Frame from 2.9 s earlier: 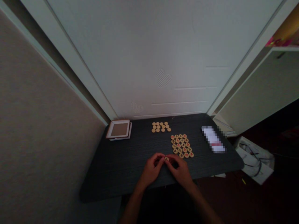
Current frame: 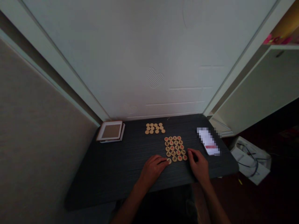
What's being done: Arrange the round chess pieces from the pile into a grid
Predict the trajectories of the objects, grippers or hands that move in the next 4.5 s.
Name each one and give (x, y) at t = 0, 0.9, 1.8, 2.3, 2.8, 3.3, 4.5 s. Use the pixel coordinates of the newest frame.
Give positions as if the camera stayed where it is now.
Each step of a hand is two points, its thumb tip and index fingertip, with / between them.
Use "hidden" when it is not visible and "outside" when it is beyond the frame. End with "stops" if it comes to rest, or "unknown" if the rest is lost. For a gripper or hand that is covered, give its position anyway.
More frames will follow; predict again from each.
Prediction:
round wooden chess piece, red character: (163, 131) (163, 131) (163, 131) (163, 131) (163, 130) hidden (156, 167)
left hand: (166, 166)/(172, 164) (168, 163)/(171, 162) (168, 163)/(171, 162) (159, 145)/(160, 137) (163, 137)/(166, 130) (155, 147)/(161, 143) (156, 171)/(159, 165)
right hand: (190, 153)/(188, 150) (189, 154)/(187, 151) (189, 153)/(187, 151) (189, 154)/(187, 151) (189, 153)/(187, 151) (189, 153)/(187, 151) (161, 174)/(155, 169)

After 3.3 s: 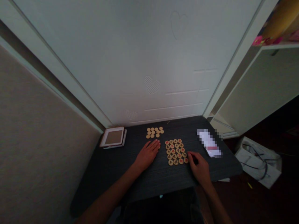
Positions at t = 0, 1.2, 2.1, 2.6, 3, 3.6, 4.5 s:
left hand: (156, 151)/(162, 146) (157, 175)/(160, 168) (158, 170)/(161, 168) (157, 167)/(159, 168) (160, 172)/(161, 169) (158, 168)/(162, 167) (157, 171)/(162, 167)
right hand: (190, 156)/(188, 154) (162, 177)/(155, 172) (161, 172)/(159, 169) (160, 175)/(158, 168) (160, 175)/(159, 171) (160, 174)/(160, 171) (160, 171)/(161, 169)

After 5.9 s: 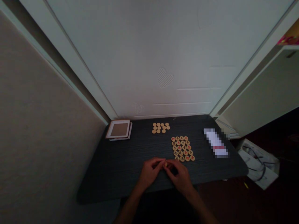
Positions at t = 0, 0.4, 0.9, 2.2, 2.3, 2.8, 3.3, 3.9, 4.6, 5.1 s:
round wooden chess piece, red character: (166, 164) (166, 164) (165, 164) (172, 159) (172, 158) (167, 142) (167, 140) stops
left hand: (165, 162)/(166, 162) (165, 163)/(168, 161) (167, 165)/(165, 163) (174, 160)/(176, 158) (174, 159)/(176, 156) (169, 142)/(169, 142) (167, 140)/(167, 138) (168, 141)/(169, 139) (164, 139)/(167, 133) (160, 143)/(166, 134)
right hand: (167, 168)/(165, 164) (167, 168)/(166, 162) (166, 170)/(165, 164) (173, 164)/(171, 157) (174, 162)/(172, 156) (197, 153)/(196, 148) (199, 151)/(198, 147) stops

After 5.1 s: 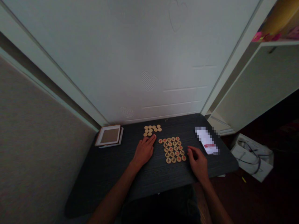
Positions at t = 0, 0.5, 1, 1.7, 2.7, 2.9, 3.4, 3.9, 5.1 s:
round wooden chess piece, red character: (154, 136) (149, 147) (153, 155) (154, 169) (154, 168) (154, 168) (155, 168) (156, 166) (156, 165)
left hand: (152, 147)/(157, 137) (149, 152)/(151, 145) (155, 157)/(155, 152) (157, 173)/(155, 169) (159, 170)/(158, 167) (159, 169)/(158, 167) (155, 165)/(157, 168) (156, 170)/(158, 162) (157, 170)/(158, 163)
right hand: (190, 151)/(188, 148) (190, 151)/(189, 148) (174, 162)/(171, 156) (158, 173)/(153, 169) (157, 173)/(155, 167) (157, 173)/(155, 167) (157, 173)/(155, 166) (160, 171)/(155, 160) (160, 167)/(157, 163)

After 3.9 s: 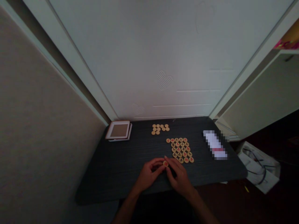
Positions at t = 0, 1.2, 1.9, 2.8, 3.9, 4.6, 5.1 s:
round wooden chess piece, red character: (165, 164) (166, 163) (163, 164) (164, 163) (169, 162) (167, 148) (169, 146)
left hand: (166, 167)/(167, 160) (166, 167)/(167, 161) (166, 167)/(165, 163) (165, 166)/(165, 160) (169, 167)/(171, 161) (168, 150)/(169, 147) (169, 149)/(172, 148)
right hand: (168, 169)/(165, 158) (169, 166)/(167, 161) (167, 170)/(164, 164) (168, 167)/(165, 161) (174, 162)/(170, 161) (201, 152)/(198, 148) (199, 151)/(197, 148)

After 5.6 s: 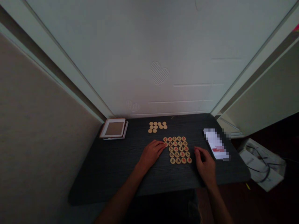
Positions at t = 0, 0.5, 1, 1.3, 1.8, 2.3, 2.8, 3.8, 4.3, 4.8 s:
round wooden chess piece: (165, 127) (165, 127) (165, 128) (166, 129) (164, 136) (161, 145) (158, 157) (159, 165) stops
left hand: (165, 148)/(168, 146) (165, 148)/(167, 145) (163, 135)/(169, 128) (162, 137)/(169, 131) (158, 142)/(164, 139) (154, 152)/(157, 150) (157, 161)/(162, 158) (160, 168)/(161, 163) (160, 163)/(160, 162) (163, 167)/(161, 163)
right hand: (197, 152)/(195, 148) (197, 152)/(195, 149) (198, 152)/(195, 149) (198, 152)/(195, 148) (197, 152)/(195, 149) (198, 153)/(196, 148) (177, 163)/(173, 158) (163, 170)/(158, 164) (162, 169)/(159, 163) (163, 170)/(160, 163)

